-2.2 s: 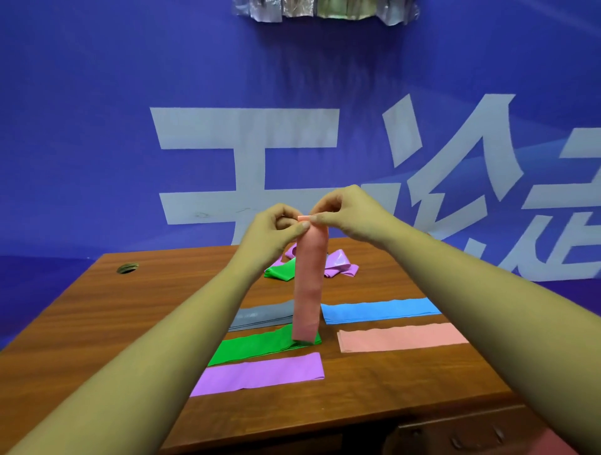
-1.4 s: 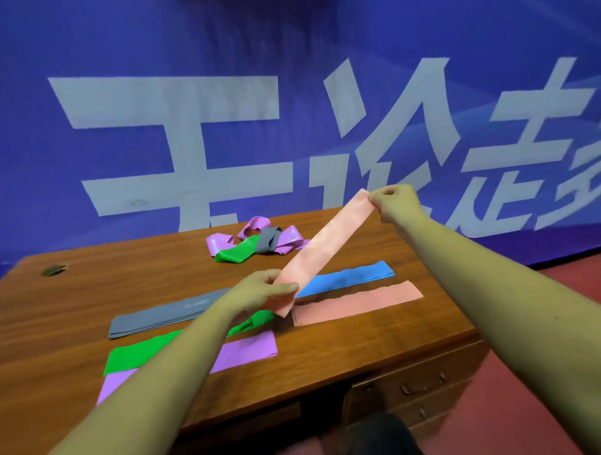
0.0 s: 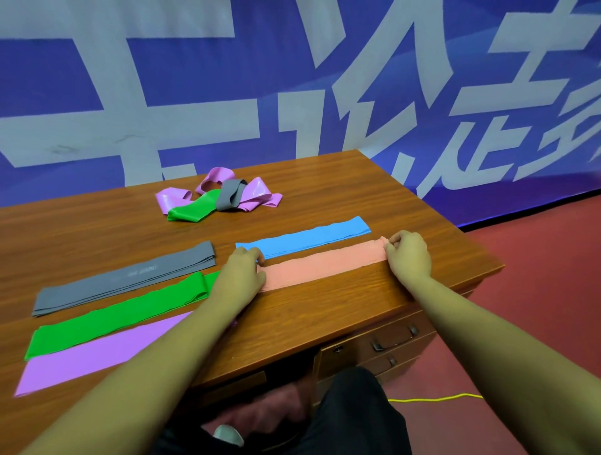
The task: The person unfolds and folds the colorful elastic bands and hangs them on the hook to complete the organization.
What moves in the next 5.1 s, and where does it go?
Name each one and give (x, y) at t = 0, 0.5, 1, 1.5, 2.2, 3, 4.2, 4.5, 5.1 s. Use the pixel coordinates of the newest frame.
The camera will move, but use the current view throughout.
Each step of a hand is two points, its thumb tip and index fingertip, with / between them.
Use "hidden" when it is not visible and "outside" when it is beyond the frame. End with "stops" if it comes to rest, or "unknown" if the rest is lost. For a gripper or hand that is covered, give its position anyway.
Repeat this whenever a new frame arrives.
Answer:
purple elastic band: (253, 191) (253, 191) (254, 189) (229, 141) (217, 135) (205, 207) (192, 235) (233, 229) (183, 245)
green elastic band: (195, 208) (195, 208) (195, 208) (219, 191) (199, 226) stops
gray elastic band: (230, 194) (230, 194) (234, 184) (197, 202) (171, 214) stops
purple elastic band: (268, 201) (268, 201) (268, 201) (250, 185) (263, 231) stops
left hand: (260, 270)/(263, 260) (232, 216)/(234, 213) (240, 197)/(241, 189) (227, 127)/(229, 123) (209, 117)/(226, 129) (186, 184)/(191, 206) (174, 146)/(183, 153) (210, 226)/(216, 217) (174, 174)/(166, 167)
right hand: (387, 242)/(390, 243) (287, 209)/(290, 204) (263, 191)/(264, 195) (234, 112)/(232, 109) (227, 82)/(225, 83) (224, 177)/(216, 177) (209, 199)/(208, 206) (229, 157)/(222, 162) (200, 240)/(194, 235)

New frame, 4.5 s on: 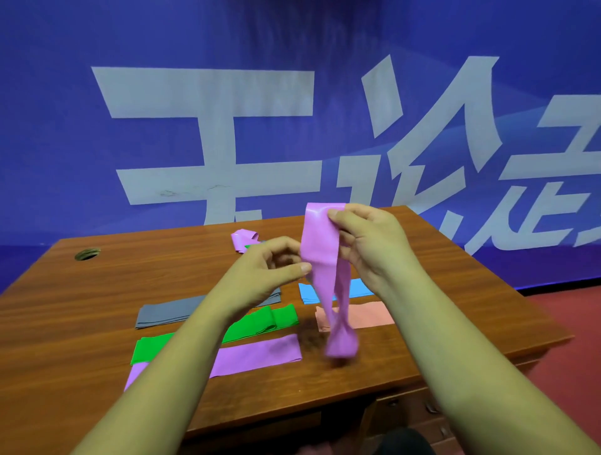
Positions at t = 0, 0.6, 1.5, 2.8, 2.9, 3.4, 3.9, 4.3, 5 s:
purple elastic band: (328, 272) (287, 281) (305, 279) (322, 269) (323, 279) (353, 295) (353, 296) (343, 298) (336, 284)
left hand: (309, 268)/(312, 261) (284, 225)/(283, 220) (296, 229)/(298, 234) (314, 259)/(318, 253) (309, 240)/(314, 236) (321, 241)/(333, 270) (352, 294)/(354, 292) (338, 276)/(346, 271) (335, 237)/(338, 237)
right hand: (329, 217)/(323, 220) (299, 278)/(296, 274) (301, 287)/(298, 284) (339, 231)/(323, 244) (335, 239)/(309, 268) (335, 256)/(326, 258) (352, 239)/(333, 239) (351, 242)/(332, 246) (342, 233)/(337, 233)

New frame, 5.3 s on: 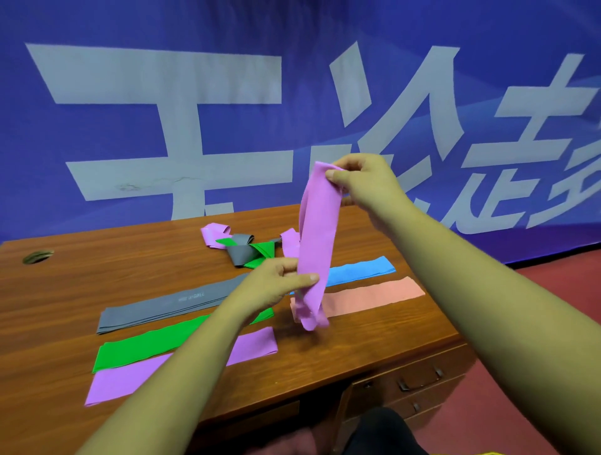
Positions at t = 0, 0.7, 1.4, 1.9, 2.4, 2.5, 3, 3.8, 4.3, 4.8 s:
purple elastic band: (317, 244) (296, 249) (262, 247) (257, 259) (255, 266) (253, 265) (246, 269) (228, 285) (202, 330) (193, 357)
left hand: (318, 276)/(321, 272) (265, 273)/(255, 296) (198, 273)/(201, 273) (191, 291)/(188, 284) (177, 274)/(173, 284) (176, 277)/(171, 286) (174, 290)/(170, 285) (146, 293)/(158, 284) (112, 345)/(118, 334) (105, 377)/(99, 363)
right hand: (331, 173)/(327, 176) (347, 183)/(343, 184) (327, 219)/(325, 218) (324, 230)/(321, 230) (317, 236)/(313, 236) (317, 239)/(315, 239) (316, 241)/(315, 241) (302, 256)/(299, 257) (275, 303)/(275, 305) (270, 330)/(271, 333)

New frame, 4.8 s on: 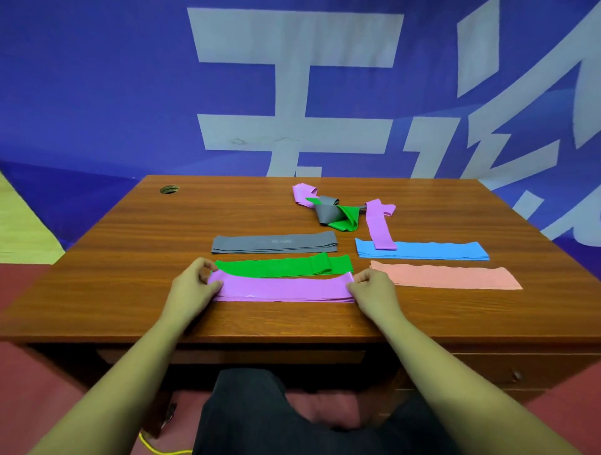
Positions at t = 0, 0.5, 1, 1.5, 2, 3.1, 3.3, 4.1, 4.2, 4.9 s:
green elastic band: (345, 218) (345, 218) (345, 218) (343, 212) (359, 166) (295, 192) (309, 196) (278, 247) (276, 249) (277, 265)
gray elastic band: (328, 210) (328, 210) (328, 210) (330, 211) (321, 204) hidden hidden (310, 208) stops
left hand: (218, 284)/(216, 272) (219, 281)/(215, 268) (307, 222)/(311, 221) (326, 216)/(322, 208) (306, 199)/(307, 188) (315, 176)/(324, 179) (302, 188)/(305, 192) (227, 242)/(232, 242) (223, 248)/(228, 248) (216, 264)/(214, 265)
right hand: (350, 282)/(351, 285) (346, 274)/(353, 262) (367, 228)/(368, 227) (356, 212)/(356, 210) (365, 146)/(361, 150) (322, 162)/(300, 167) (306, 185)/(305, 193) (309, 250)/(321, 250) (311, 251)/(321, 250) (319, 263)/(316, 256)

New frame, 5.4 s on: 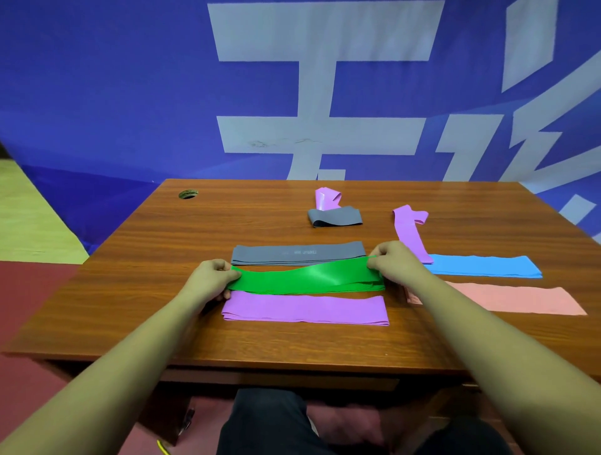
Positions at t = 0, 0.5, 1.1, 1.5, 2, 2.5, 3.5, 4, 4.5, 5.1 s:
gray elastic band: (335, 217) (335, 217) (335, 217) (333, 214) (322, 178) (343, 203) (317, 241) (290, 228) (302, 236) (302, 238)
left hand: (238, 272)/(234, 279) (232, 280)/(231, 281) (292, 221)/(293, 219) (320, 221)/(318, 210) (337, 160)/(336, 154) (328, 196)/(327, 181) (312, 159)/(310, 171) (243, 145)/(244, 152) (230, 213)/(230, 212) (234, 231)/(233, 228)
right hand: (371, 262)/(369, 265) (375, 271)/(376, 268) (362, 228)/(365, 220) (345, 227)/(347, 218) (352, 176)/(345, 182) (362, 217)/(352, 210) (309, 201)/(306, 189) (308, 280)/(306, 279) (356, 251)/(359, 246) (375, 224)/(367, 226)

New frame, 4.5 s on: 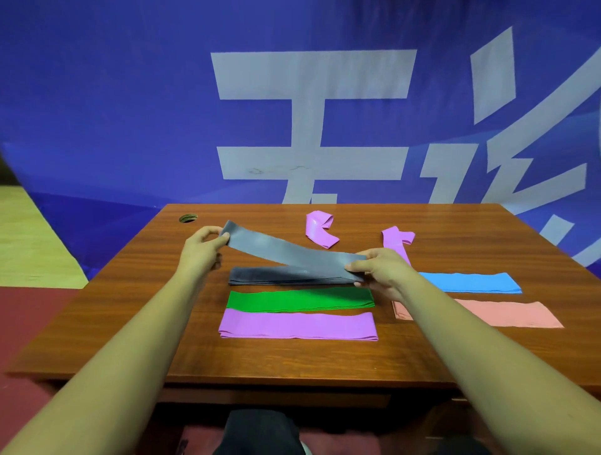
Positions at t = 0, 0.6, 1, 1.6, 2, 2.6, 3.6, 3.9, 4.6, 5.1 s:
gray elastic band: (293, 255) (294, 257) (293, 261) (292, 265) (315, 261) stops
purple elastic band: (396, 244) (396, 244) (396, 244) (396, 244) (396, 244) (400, 252) (382, 201) (357, 183) (302, 269) (302, 311)
left hand: (227, 235)/(228, 234) (232, 253)/(231, 250) (236, 264)/(235, 263) (238, 271)/(241, 269) (310, 254)/(314, 251) (401, 278)/(402, 275) (391, 124)/(394, 137) (338, 112)/(345, 124) (221, 249)/(234, 244) (215, 311)/(221, 313)
right hand: (344, 269)/(347, 264) (362, 244)/(355, 246) (350, 256)/(353, 249) (352, 258)/(350, 251) (396, 264)/(390, 258) (417, 280)/(411, 274) (393, 192)/(392, 192) (364, 214)/(359, 211) (363, 277)/(357, 273) (364, 301)/(367, 290)

